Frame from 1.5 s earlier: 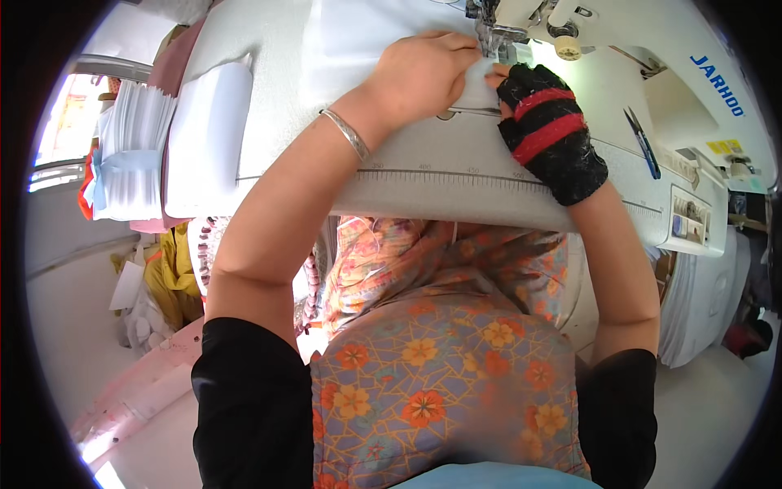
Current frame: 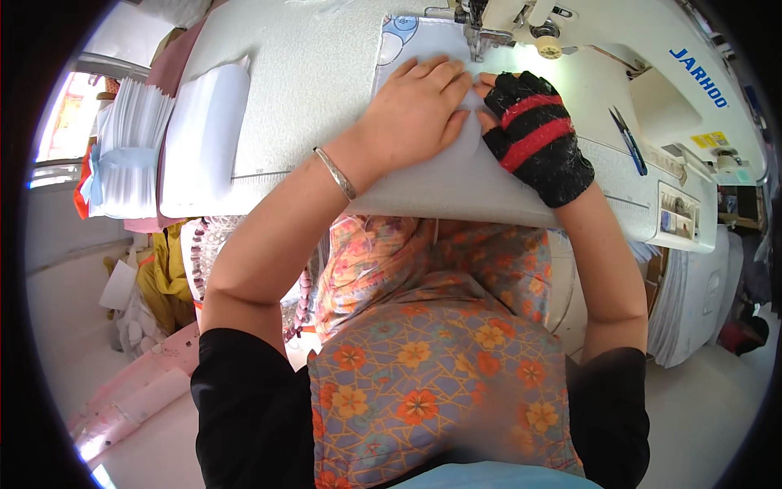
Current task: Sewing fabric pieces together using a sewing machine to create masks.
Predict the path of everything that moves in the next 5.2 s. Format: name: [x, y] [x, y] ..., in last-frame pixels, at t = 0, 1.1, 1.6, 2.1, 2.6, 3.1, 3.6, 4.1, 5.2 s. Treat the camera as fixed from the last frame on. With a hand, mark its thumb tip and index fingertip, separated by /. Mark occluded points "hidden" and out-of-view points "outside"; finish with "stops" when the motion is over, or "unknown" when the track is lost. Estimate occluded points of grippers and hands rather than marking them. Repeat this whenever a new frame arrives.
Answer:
white fabric mask piece with blue print and lettering: [450, 128] [420, 33] [396, 47] [391, 35] [382, 26] [377, 18] [320, 36] [343, 111] [421, 247]
blue-handled thread snips: [629, 142] [629, 142] [629, 142] [629, 142] [629, 142] [629, 142] [629, 142] [622, 125] [493, 222]
left hand: [456, 110]/[469, 77] [449, 80]/[468, 60] [454, 103]/[470, 78] [446, 91]/[468, 72] [435, 59]/[455, 40] [388, 44]/[397, 28] [280, 84]/[280, 82] [304, 155]/[303, 134] [397, 232]/[409, 204]
right hand: [482, 115]/[482, 92] [478, 118]/[477, 82] [482, 109]/[482, 87] [492, 108]/[484, 84] [493, 97]/[489, 82] [495, 95]/[491, 85] [555, 98]/[554, 78] [623, 131]/[626, 125] [477, 208]/[495, 176]

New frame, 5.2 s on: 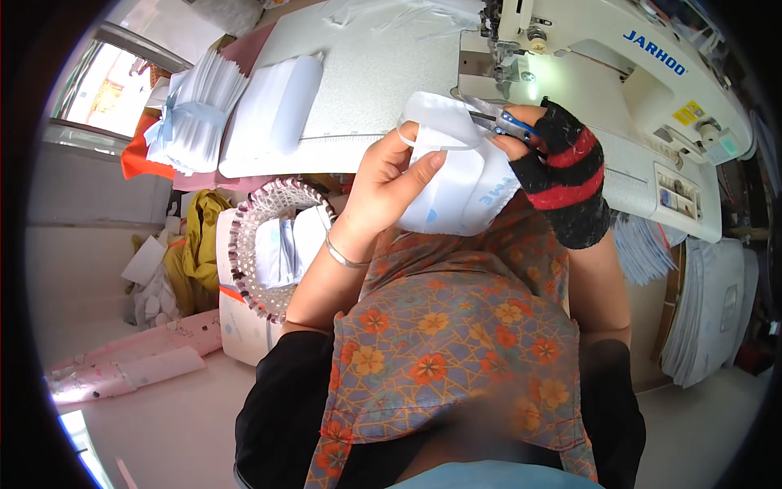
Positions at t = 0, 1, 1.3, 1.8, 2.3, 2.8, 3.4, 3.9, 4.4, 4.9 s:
white fabric mask piece with blue print and lettering: [457, 171] [465, 196] [463, 193] [466, 185] [456, 139] [471, 141] [471, 143] [474, 147] [462, 136] [441, 108]
blue-handled thread snips: [503, 125] [509, 135] [510, 136] [498, 128] [497, 125] [496, 115] [505, 109] [558, 83] [522, 96] [513, 114]
thin white fabric offcut strip: hidden hidden hidden [491, 235] [435, 241] [442, 239] [452, 226] [509, 209] [501, 200] [506, 173]
left hand: [440, 158]/[450, 139] [450, 167]/[464, 144] [449, 167]/[463, 144] [453, 166]/[458, 152] [434, 147]/[441, 110] [445, 141]/[445, 114] [447, 131]/[450, 114] [434, 118]/[442, 112] [415, 115]/[426, 113] [382, 94]/[390, 87]
right hand: [496, 141]/[506, 117] [500, 152]/[507, 132] [498, 154]/[507, 131] [495, 151]/[503, 125] [485, 142]/[497, 122] [486, 130]/[498, 118] [493, 125]/[501, 115] [551, 99]/[559, 92] [532, 112]/[529, 105] [496, 133]/[507, 121]

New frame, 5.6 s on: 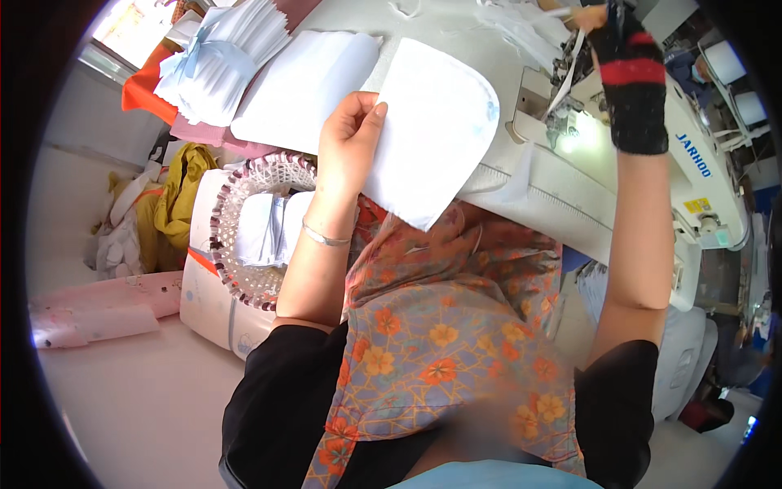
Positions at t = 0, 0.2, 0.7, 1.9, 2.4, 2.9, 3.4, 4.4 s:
white fabric mask piece with blue print and lettering: [430, 130] [419, 112] [399, 116] [310, 224] [308, 227] stops
white layered fabric mask piece: [310, 83] [310, 83] [310, 83] [310, 83] [310, 83] [311, 74] [314, 81] [297, 71]
blue-handled thread snips: [615, 15] hidden hidden hidden [631, 184] stops
thin white fabric offcut strip: [556, 104] [527, 95] hidden hidden hidden hidden hidden hidden
left hand: [381, 104]/[387, 102] [367, 97]/[375, 94] [351, 113]/[356, 105] [330, 251]/[320, 242] [315, 142]/[305, 117] [317, 130]/[331, 99] [286, 89]/[279, 91] [317, 83]/[320, 73]
right hand: [583, 34]/[581, 20] outside outside [633, 204]/[638, 196] [631, 191]/[636, 182] [625, 192]/[629, 183] stops

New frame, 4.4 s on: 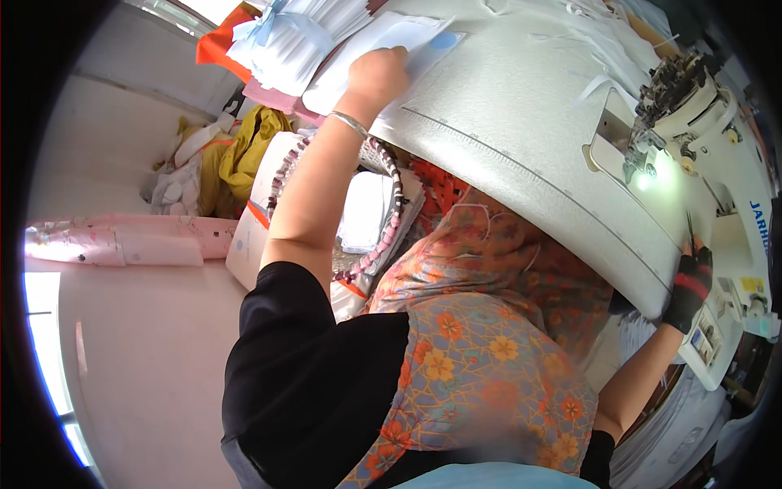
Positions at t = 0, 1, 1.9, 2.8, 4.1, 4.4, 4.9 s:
white layered fabric mask piece: [379, 51] [587, 190] [583, 194] [582, 178] [595, 177] [597, 159] [605, 120]
left hand: [396, 67]/[400, 57] [606, 161]/[616, 144] [601, 182]/[613, 166] [613, 175]/[625, 153] [593, 231]/[611, 209] [595, 213]/[612, 196] [595, 164]/[618, 163]
right hand: [690, 247]/[695, 238] [604, 223]/[600, 203] [603, 222]/[602, 199] [623, 201]/[623, 179] [631, 194]/[621, 166] stops

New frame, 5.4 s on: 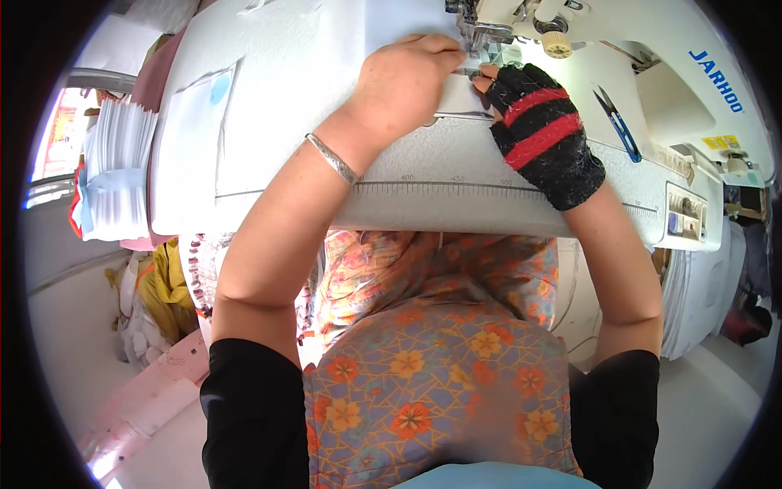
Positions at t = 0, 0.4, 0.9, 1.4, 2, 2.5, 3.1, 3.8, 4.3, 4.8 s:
white layered fabric mask piece: [403, 22] [400, 14] [367, 92] [380, 116] [377, 92] [362, 64] [363, 54] [373, 53] [443, 146] [444, 131]
left hand: [429, 70]/[459, 54] [431, 72]/[459, 57] [438, 89]/[454, 69] [463, 125]/[464, 81] [436, 99]/[461, 79] [427, 78]/[460, 60] [430, 73]/[458, 52] [433, 66]/[455, 53] [458, 143]/[469, 88] [455, 137]/[466, 90]
right hand: [503, 114]/[477, 81] [501, 115]/[479, 83] [501, 100]/[480, 77] [504, 116]/[481, 95] [496, 121]/[477, 89] [502, 109]/[476, 83] [500, 105]/[476, 80] [500, 93]/[481, 76] [495, 102]/[478, 86] [488, 118]/[482, 97]

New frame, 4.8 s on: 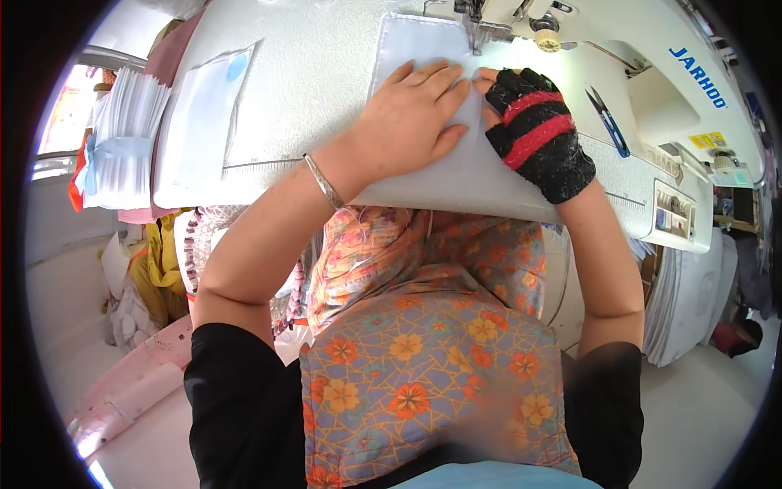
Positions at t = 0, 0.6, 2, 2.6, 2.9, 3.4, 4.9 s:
white layered fabric mask piece: [446, 120] [426, 30] [393, 23] [395, 15] [387, 17] [137, 225] [275, 246]
left hand: [456, 125]/[468, 83] [447, 72]/[464, 55] [450, 75]/[465, 58] [383, 44]/[397, 20] [374, 53]/[386, 39] [151, 261]/[146, 250] [256, 253]/[248, 251]
right hand: [487, 110]/[483, 91] [477, 113]/[475, 78] [487, 97]/[484, 78] [504, 92]/[496, 77] [501, 88]/[496, 75] [516, 82]/[517, 72] [541, 192]/[527, 176]

